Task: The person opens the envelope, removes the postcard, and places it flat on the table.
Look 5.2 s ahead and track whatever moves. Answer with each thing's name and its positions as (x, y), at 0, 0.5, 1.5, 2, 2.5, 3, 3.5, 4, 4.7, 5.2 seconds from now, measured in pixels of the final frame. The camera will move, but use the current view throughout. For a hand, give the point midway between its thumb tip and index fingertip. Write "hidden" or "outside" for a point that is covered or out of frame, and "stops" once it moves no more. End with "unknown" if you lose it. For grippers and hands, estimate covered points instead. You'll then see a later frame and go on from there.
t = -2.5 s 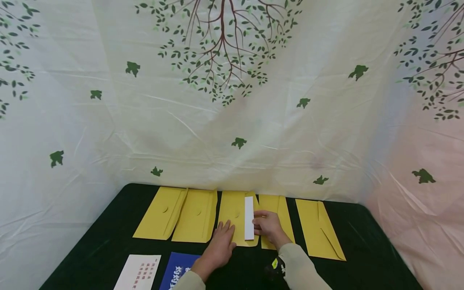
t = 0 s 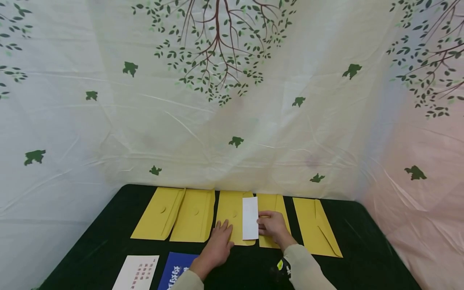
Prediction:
yellow envelope: hidden hidden (233, 217) hidden hidden hidden hidden (233, 215) (236, 222) (238, 228)
white postcard: (250, 218) (251, 219) (253, 218) (254, 218) (255, 220) (255, 219) (256, 214) (258, 215) (261, 221) (261, 223)
right hand: (258, 217) (260, 218) (264, 217) (266, 217) (268, 218) (270, 218) (270, 213) (273, 214) (278, 219) (277, 221)

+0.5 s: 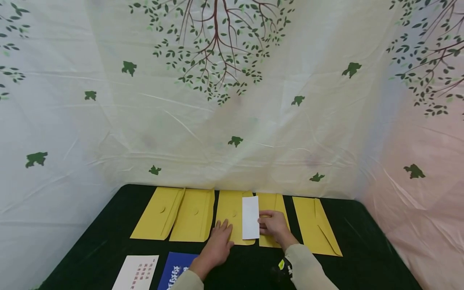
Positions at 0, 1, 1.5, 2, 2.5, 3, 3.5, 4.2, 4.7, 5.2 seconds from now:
yellow envelope: hidden (232, 216) hidden hidden hidden hidden (232, 213) (235, 220) (237, 226) (237, 221)
white postcard: (251, 217) (252, 217) (253, 217) (254, 219) (255, 218) (255, 213) (258, 214) (261, 220) stops
right hand: (259, 216) (264, 216) (265, 216) (267, 216) (269, 216) (269, 212) (272, 212) (277, 218) stops

